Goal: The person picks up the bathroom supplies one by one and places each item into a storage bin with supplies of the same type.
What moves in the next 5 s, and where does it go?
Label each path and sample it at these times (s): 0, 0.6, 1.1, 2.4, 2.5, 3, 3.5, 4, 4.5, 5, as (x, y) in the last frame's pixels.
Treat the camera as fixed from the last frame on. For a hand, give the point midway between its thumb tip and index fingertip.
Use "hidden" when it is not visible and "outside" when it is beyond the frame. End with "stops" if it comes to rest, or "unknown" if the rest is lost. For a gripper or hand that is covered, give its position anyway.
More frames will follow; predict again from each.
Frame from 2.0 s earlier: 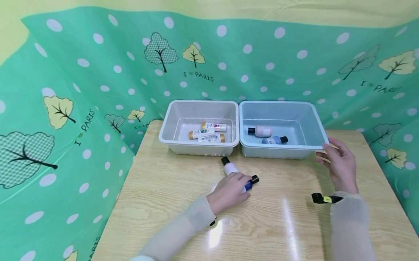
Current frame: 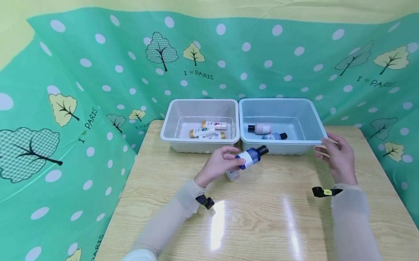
dark blue bottle with black cap: (251, 157) (264, 117) (272, 108) (256, 136) stops
left hand: (240, 157) (254, 116) (268, 105) (272, 111) (272, 109) (253, 132) (232, 158) (227, 166) (229, 170) (232, 169)

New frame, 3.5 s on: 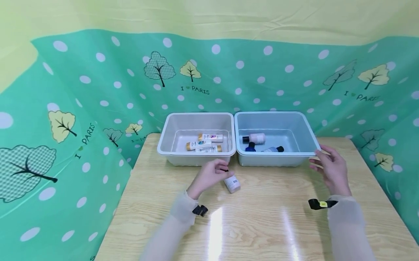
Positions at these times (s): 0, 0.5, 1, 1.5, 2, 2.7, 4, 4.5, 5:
pale pink bottle with black cap: (230, 181) (229, 180) (229, 179) (230, 179) (231, 179) (230, 180) (255, 138) (265, 119) (264, 121)
left hand: (229, 170) (224, 178) (226, 182) (229, 181) (230, 180) (226, 178) (251, 135) (262, 115) (264, 121)

